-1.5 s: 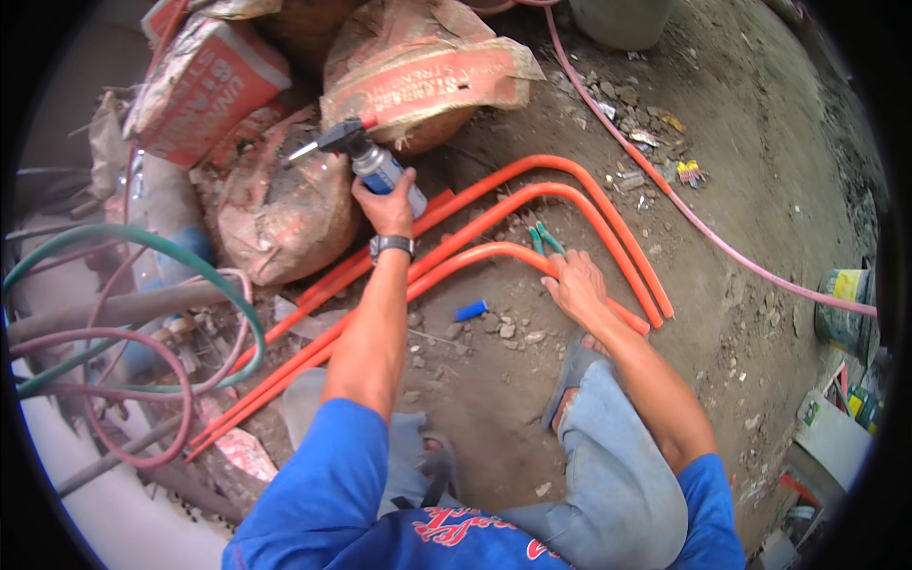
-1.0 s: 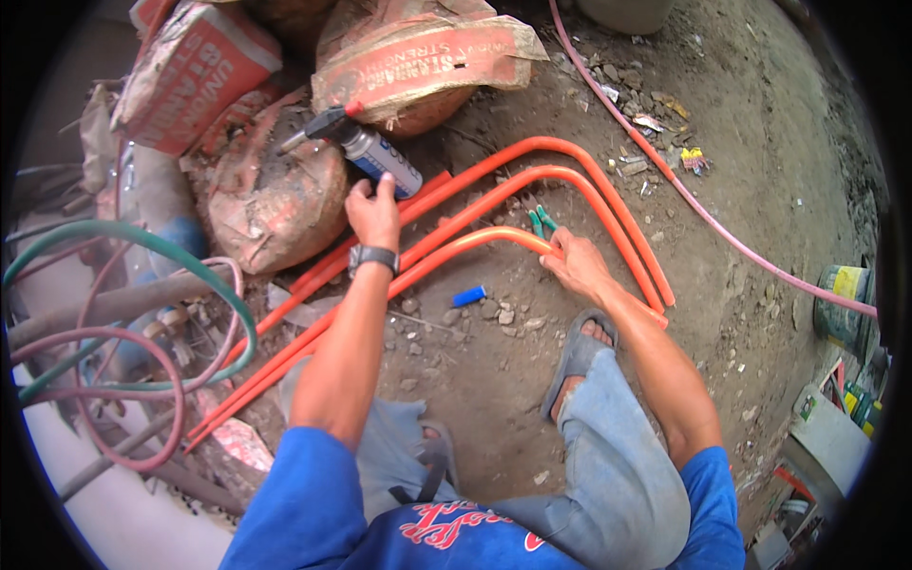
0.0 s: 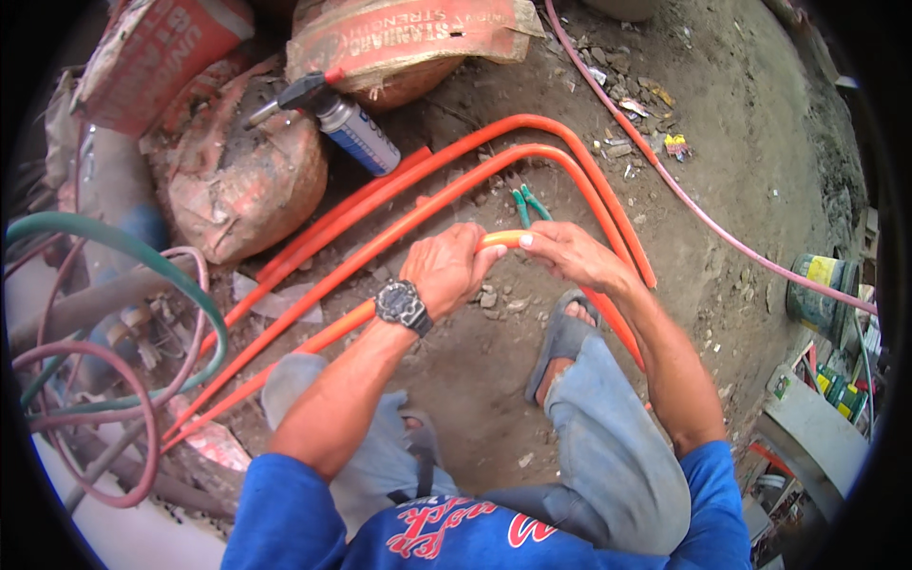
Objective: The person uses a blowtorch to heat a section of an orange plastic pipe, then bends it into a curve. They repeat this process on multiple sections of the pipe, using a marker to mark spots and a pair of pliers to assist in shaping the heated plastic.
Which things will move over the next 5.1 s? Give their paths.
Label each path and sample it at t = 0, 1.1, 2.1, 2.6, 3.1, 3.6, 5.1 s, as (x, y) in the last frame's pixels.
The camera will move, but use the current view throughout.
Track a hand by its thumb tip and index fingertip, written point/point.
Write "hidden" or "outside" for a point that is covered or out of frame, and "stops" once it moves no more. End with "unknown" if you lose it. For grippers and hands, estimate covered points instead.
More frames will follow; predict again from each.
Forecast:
bent orange plastic pipe: (496, 239) (525, 226) (534, 241) (536, 241) (537, 244) (546, 253) (537, 252)
left hand: (501, 253)/(478, 244) (522, 235)/(505, 244) (532, 247)/(517, 258) (533, 246)/(516, 257) (531, 229)/(520, 253) (546, 247)/(534, 265) (545, 261)/(530, 260)
right hand: (521, 241)/(528, 259) (557, 226)/(548, 249) (559, 243)/(553, 260) (560, 245)/(553, 260) (562, 247)/(555, 261) (561, 253)/(555, 270) (556, 259)/(547, 273)

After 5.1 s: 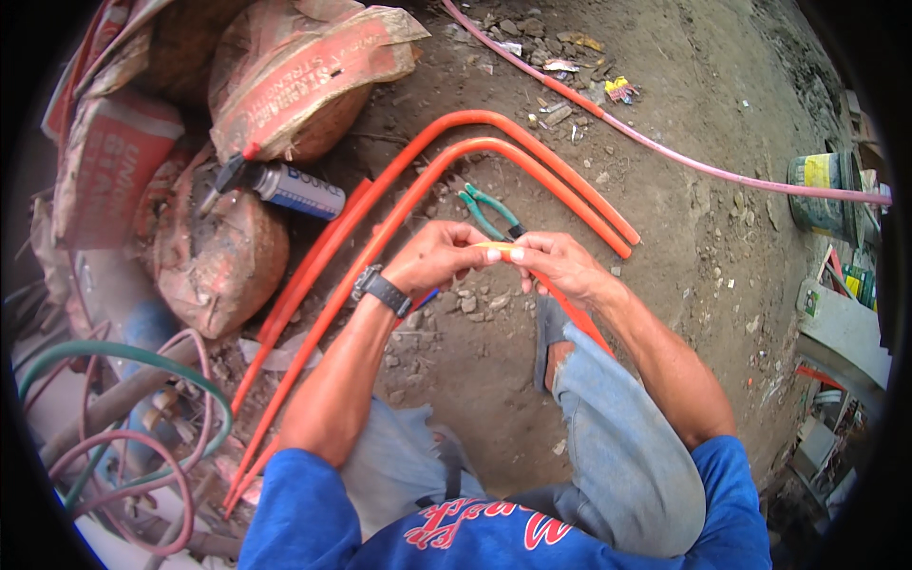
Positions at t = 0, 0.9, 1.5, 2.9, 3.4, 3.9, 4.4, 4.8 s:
left hand: (499, 257)/(489, 258) (473, 212)/(477, 218) (484, 251)/(479, 218) (488, 250)/(486, 225) (476, 222)/(475, 260) (479, 262)/(475, 279) (479, 261)/(475, 279) (473, 253)/(470, 274)
right hand: (511, 251)/(511, 266) (512, 250)/(513, 265) (514, 251)/(513, 264) (508, 246)/(514, 268) (505, 251)/(509, 266) (506, 257)/(510, 266) (507, 259)/(508, 269) (506, 277)/(506, 275)

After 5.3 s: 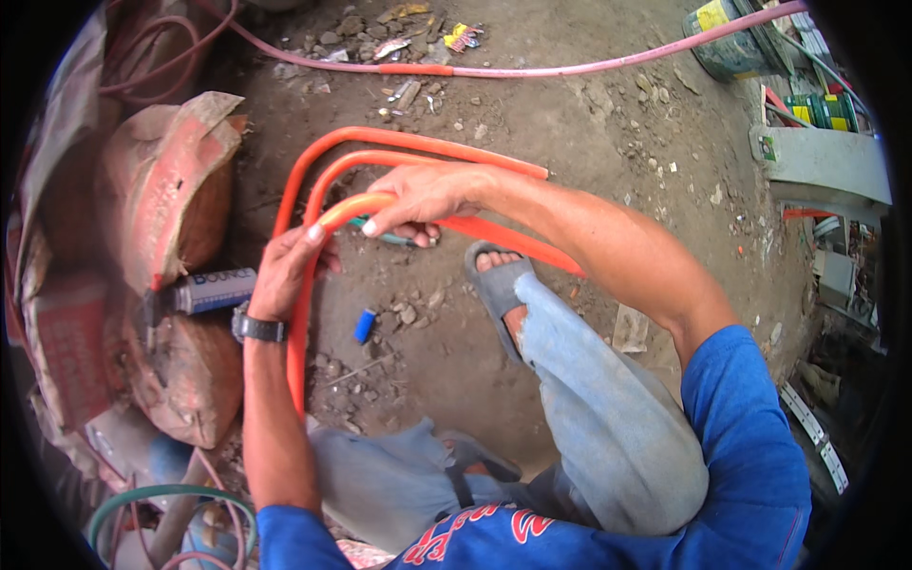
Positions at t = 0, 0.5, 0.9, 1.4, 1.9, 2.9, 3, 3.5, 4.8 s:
bent orange plastic pipe: (342, 211) (358, 224) (375, 227) (394, 220) (359, 244) (356, 265) (358, 266) (361, 269) (389, 254)
left hand: (320, 227)/(336, 248) (309, 199)/(359, 223) (350, 177)/(360, 220) (380, 169)/(370, 210) (351, 318)/(342, 320) (360, 321)/(348, 332) (362, 323)/(351, 330) (365, 323)/(356, 328) (389, 264)/(390, 270)
right hand: (369, 234)/(382, 232) (388, 236)/(401, 233) (401, 254)/(405, 246) (397, 253)/(401, 243) (405, 241)/(412, 238) (345, 230)/(391, 224) (352, 229)/(397, 227) (346, 226)/(404, 230) (397, 248)/(402, 249)

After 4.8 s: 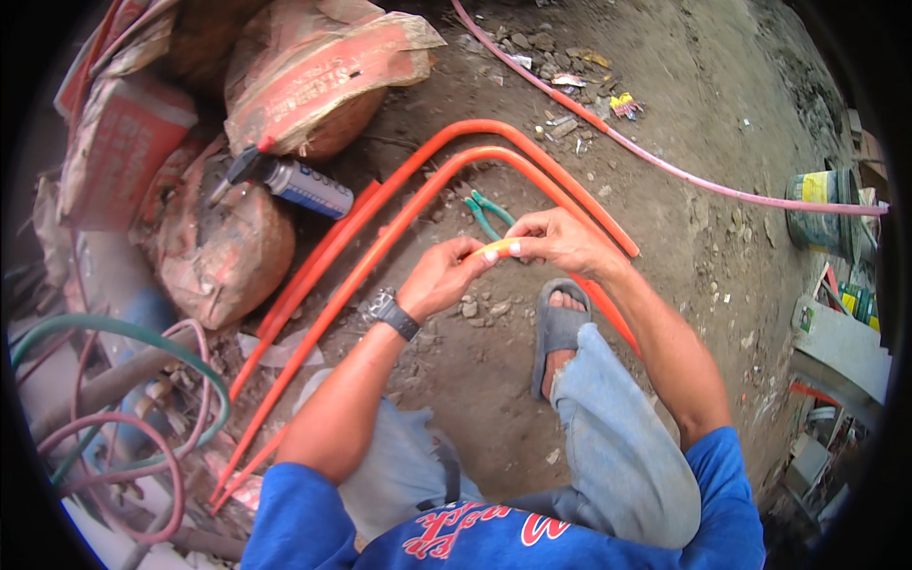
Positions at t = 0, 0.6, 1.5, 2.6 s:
bent orange plastic pipe: (496, 248) (500, 252) (523, 227) (440, 165)
left hand: (494, 256)/(485, 262) (490, 234)/(480, 265) (503, 223)/(498, 214) (405, 209)/(392, 178)
right hand: (509, 246)/(507, 249) (497, 235)/(509, 255) (527, 250)/(534, 229) (526, 222)/(537, 211)

